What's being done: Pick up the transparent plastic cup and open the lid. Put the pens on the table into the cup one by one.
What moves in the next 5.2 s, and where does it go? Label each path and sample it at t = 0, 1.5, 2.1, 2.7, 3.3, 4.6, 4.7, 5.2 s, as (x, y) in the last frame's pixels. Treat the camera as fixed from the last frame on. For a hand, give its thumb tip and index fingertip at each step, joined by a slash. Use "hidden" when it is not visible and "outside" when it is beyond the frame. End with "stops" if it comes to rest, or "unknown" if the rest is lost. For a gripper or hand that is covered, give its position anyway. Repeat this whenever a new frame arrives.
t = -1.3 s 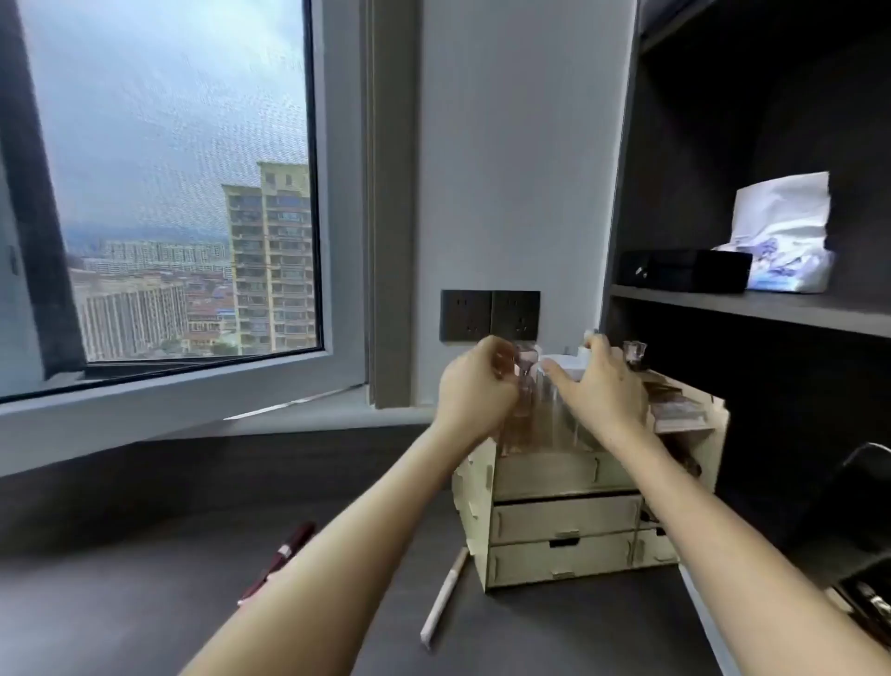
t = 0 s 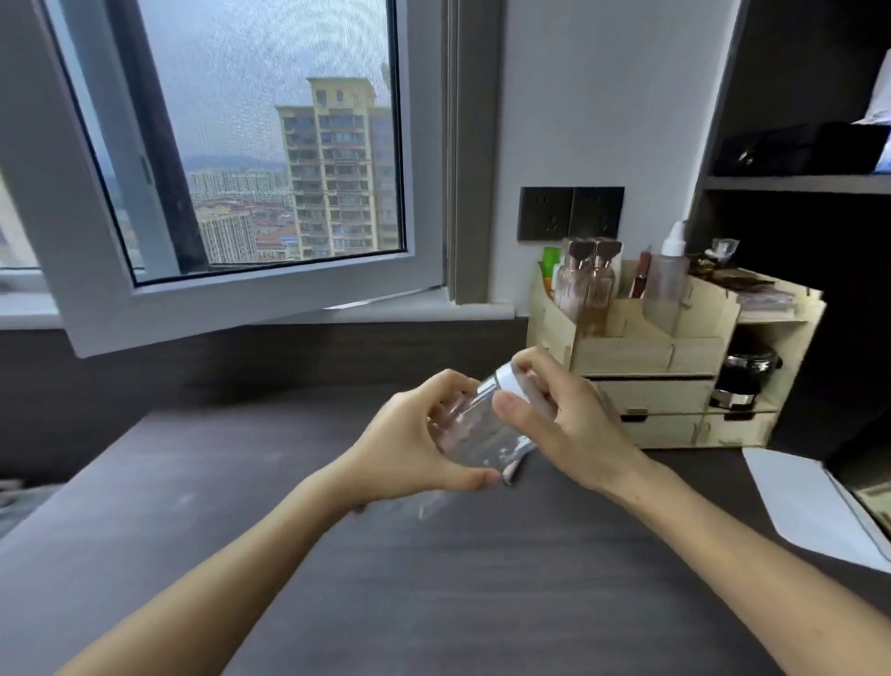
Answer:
clear plastic cup: (483, 429) (294, 434) (333, 439) (363, 497) (346, 505) (334, 487) stops
white round lid: (525, 392) (529, 528) stops
beige pen: (512, 467) (518, 462) (458, 343) (378, 502) (345, 514) (333, 495) stops
thick black pen: hidden (360, 484) (360, 484) hidden hidden (346, 504) stops
long black pen: hidden (432, 456) (432, 456) (432, 456) (432, 456) (432, 456) (432, 456) (432, 403)
left hand: (497, 473)/(483, 396) (330, 434)/(276, 395) (366, 463)/(321, 403) (385, 516)/(372, 448) (342, 537)/(359, 464) (336, 515)/(345, 444) stops
right hand: (500, 396)/(518, 392) (513, 433)/(527, 436) (455, 338)/(479, 293) (360, 438)/(355, 453) (389, 464)/(384, 474) (397, 373)/(361, 390) (427, 412)/(404, 422) (425, 428)/(424, 429)

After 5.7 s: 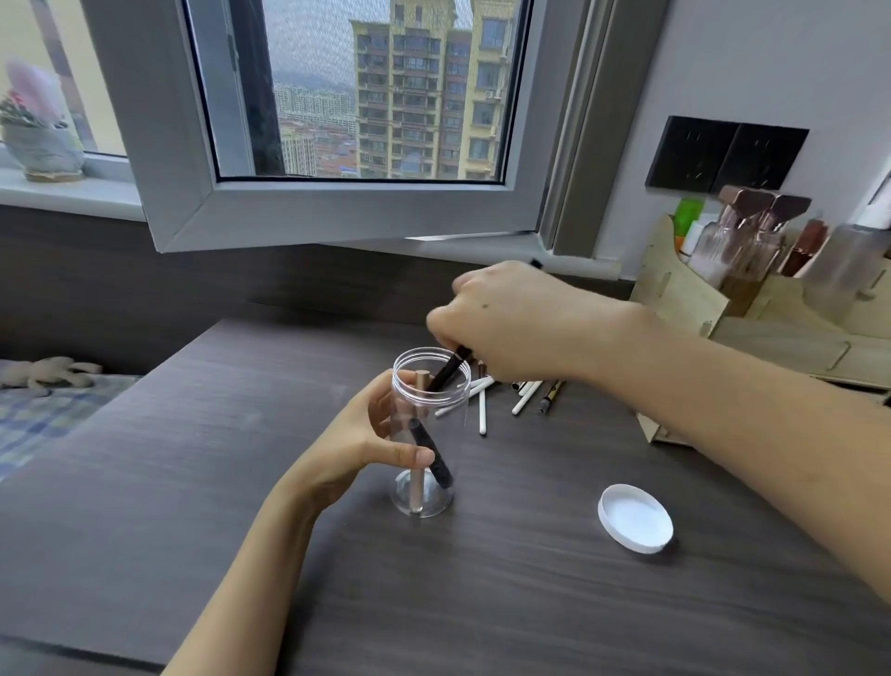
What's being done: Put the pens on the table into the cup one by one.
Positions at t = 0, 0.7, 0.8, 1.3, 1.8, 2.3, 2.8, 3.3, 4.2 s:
clear plastic cup: (427, 433) (414, 419) (417, 419) (415, 415) (433, 427) (432, 433) (432, 424) stops
beige pen: (419, 440) (400, 425) (403, 426) (400, 423) (418, 437) (418, 471) (422, 434) (423, 430) (420, 465)
thick black pen: (430, 452) (413, 430) (415, 429) (414, 427) (431, 442) (437, 440) (437, 434) stops
long black pen: (457, 360) (429, 420) (431, 419) (424, 417) (446, 436) (449, 438) (449, 425) (448, 420) (451, 429)
dark red pen: (465, 363) (460, 364) (459, 362) (452, 307) (436, 371) (406, 420) stops
short dark pen: hidden hidden hidden (517, 378) (517, 378) (517, 378) (517, 378) (525, 379) (439, 383)
left hand: (434, 464)/(443, 384) (424, 452)/(424, 377) (424, 452)/(425, 377) (423, 446)/(423, 376) (441, 461)/(441, 386) (443, 461)/(442, 389) (439, 459)/(439, 381) (440, 453)/(440, 378) (445, 454)/(443, 381)
right hand: (468, 333)/(447, 342) (480, 354)/(455, 346) (475, 354)/(452, 353) (468, 302)/(472, 304) (462, 334)/(437, 343) (425, 367)/(403, 365) (551, 358)/(531, 357) (541, 359)/(529, 359) (465, 361)/(423, 372)

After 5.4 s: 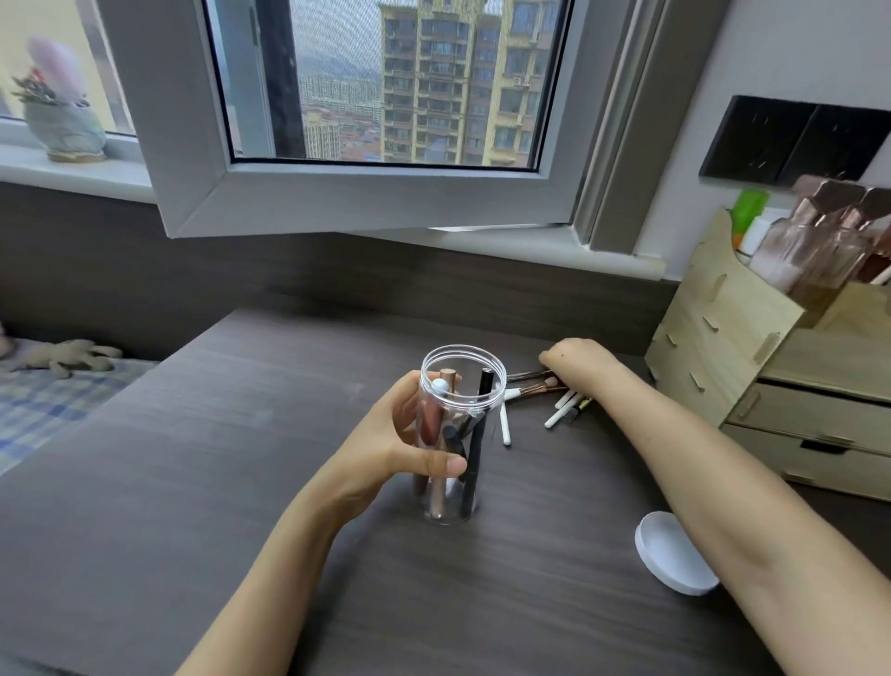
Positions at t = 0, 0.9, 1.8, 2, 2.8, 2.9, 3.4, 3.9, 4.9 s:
clear plastic cup: (455, 436) (453, 439) (456, 437) (459, 438) (469, 448) (470, 449) (459, 441) stops
beige pen: (440, 467) (439, 482) (442, 483) (444, 483) (451, 499) (452, 499) (445, 490) stops
long black pen: (476, 443) (474, 464) (481, 428) (483, 428) (490, 440) (493, 440) (483, 422) (488, 405) (490, 404)
short dark pen: (465, 431) hidden (492, 440) (497, 441) hidden hidden hidden hidden hidden
slim silver pen: (528, 375) (485, 410) (477, 470) (480, 470) (485, 483) (487, 485) (480, 473) stops
gold and black pen: (579, 407) (579, 407) (579, 407) (596, 404) (491, 386) (476, 415) (462, 413) (464, 407) (471, 405)
slim white makeup brush: (562, 411) (562, 411) (562, 411) (562, 411) (562, 411) (562, 411) (573, 397) (597, 366) (469, 466)
left hand: (464, 475)/(465, 387) (466, 475)/(462, 395) (463, 476)/(468, 383) (467, 476)/(470, 386) (480, 484)/(481, 393) (480, 484)/(482, 394) (471, 481)/(474, 389) stops
right hand: (556, 366)/(557, 364) (498, 349)/(451, 368) (613, 403)/(603, 412) (612, 405)/(613, 422) (492, 359)/(478, 352) (478, 380)/(470, 355) (580, 372)/(590, 380) (597, 344)/(598, 352) (583, 377)/(568, 362)

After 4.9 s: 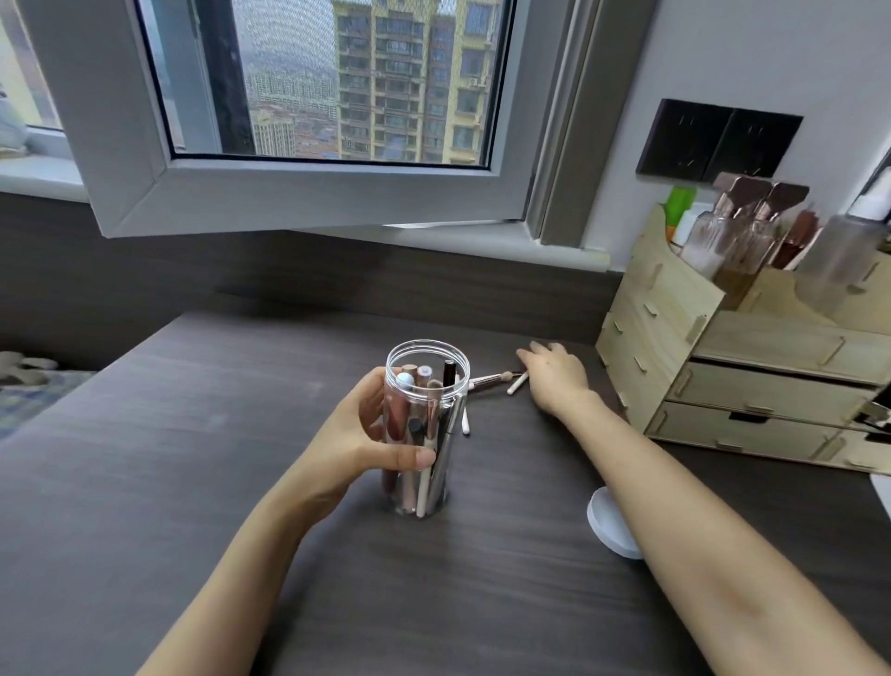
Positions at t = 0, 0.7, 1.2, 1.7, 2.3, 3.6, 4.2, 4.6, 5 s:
white makeup brush: (523, 378) (516, 314) (439, 433) (446, 434) (447, 434) (445, 439) hidden hidden hidden
white makeup brush with pink tip: (486, 381) (486, 381) (484, 382) (483, 383) (515, 279) (448, 430) (447, 434) (437, 440) (427, 437)
white makeup brush with fine tip: hidden hidden hidden hidden (495, 385) (495, 385) (500, 307) (433, 393) (427, 397)
right hand: (540, 368)/(526, 355) (543, 310)/(523, 305) (462, 368)/(412, 390) (513, 404)/(505, 397) (586, 274)/(566, 267) (518, 377)/(507, 376) (533, 274)/(514, 278) (425, 358)/(419, 337) (459, 366)/(475, 378)

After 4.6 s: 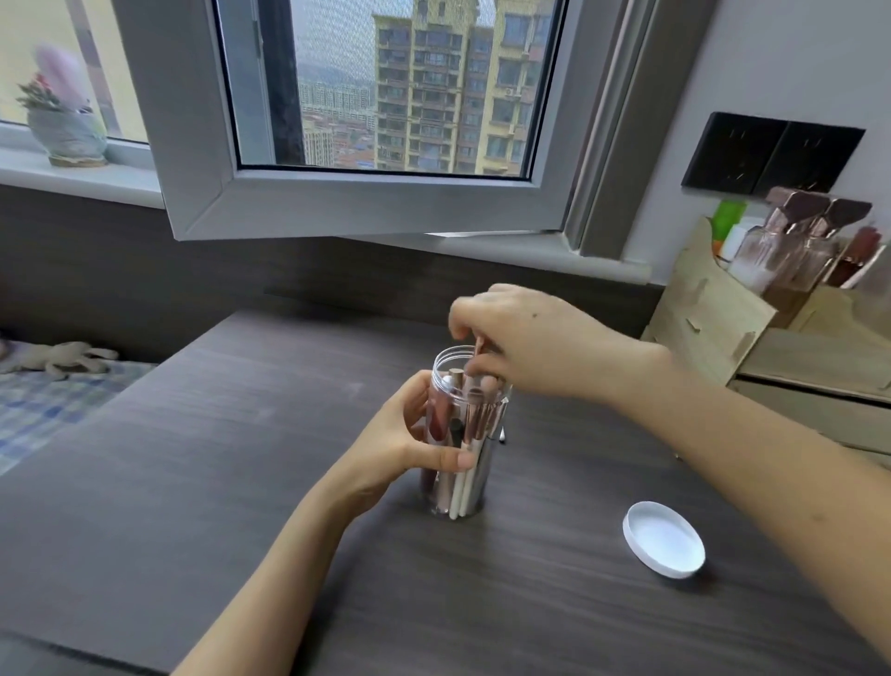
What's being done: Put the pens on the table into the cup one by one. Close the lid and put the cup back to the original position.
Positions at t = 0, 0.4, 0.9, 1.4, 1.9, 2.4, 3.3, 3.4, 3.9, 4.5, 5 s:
clear plastic cup: (464, 435) (454, 431) (458, 427) (462, 438) (460, 434) (469, 440) (471, 447) (470, 447) (469, 449) (473, 452) (748, 316)
white round lid: (664, 539) (664, 539) (664, 539) (664, 539) (664, 539) (638, 482) (497, 401) (493, 400) (476, 383) (500, 397) outside
dark red pen: (437, 425) (428, 424) (433, 420) (437, 428) (434, 425) (445, 431) (446, 431) (445, 431) (444, 436) (448, 437) (709, 300)
white makeup brush with pink tip: (477, 443) (468, 440) (472, 437) (473, 451) (472, 444) (481, 449) (481, 451) (480, 451) (479, 466) (482, 454) hidden
white makeup brush with beige tip: (503, 435) (498, 415) (548, 293) (460, 352) (484, 434) (496, 442) hidden hidden hidden hidden hidden
left hand: (475, 466)/(469, 390) (463, 463)/(461, 387) (468, 461)/(462, 386) (474, 467)/(470, 389) (468, 465)/(470, 389) (484, 475)/(479, 397) (486, 469)/(475, 401) (487, 472)/(475, 393) (486, 473)/(472, 403) (494, 466)/(474, 393) (716, 360)/(712, 256)
right hand: (467, 362)/(463, 342) (495, 373)/(510, 385) (546, 283)/(548, 292) (446, 360)/(430, 347) (542, 348)/(529, 349) (578, 470)/(576, 419) (466, 374)/(517, 353) (474, 369)/(480, 320) (431, 376)/(476, 346) (448, 388)/(482, 306) (775, 262)/(837, 189)

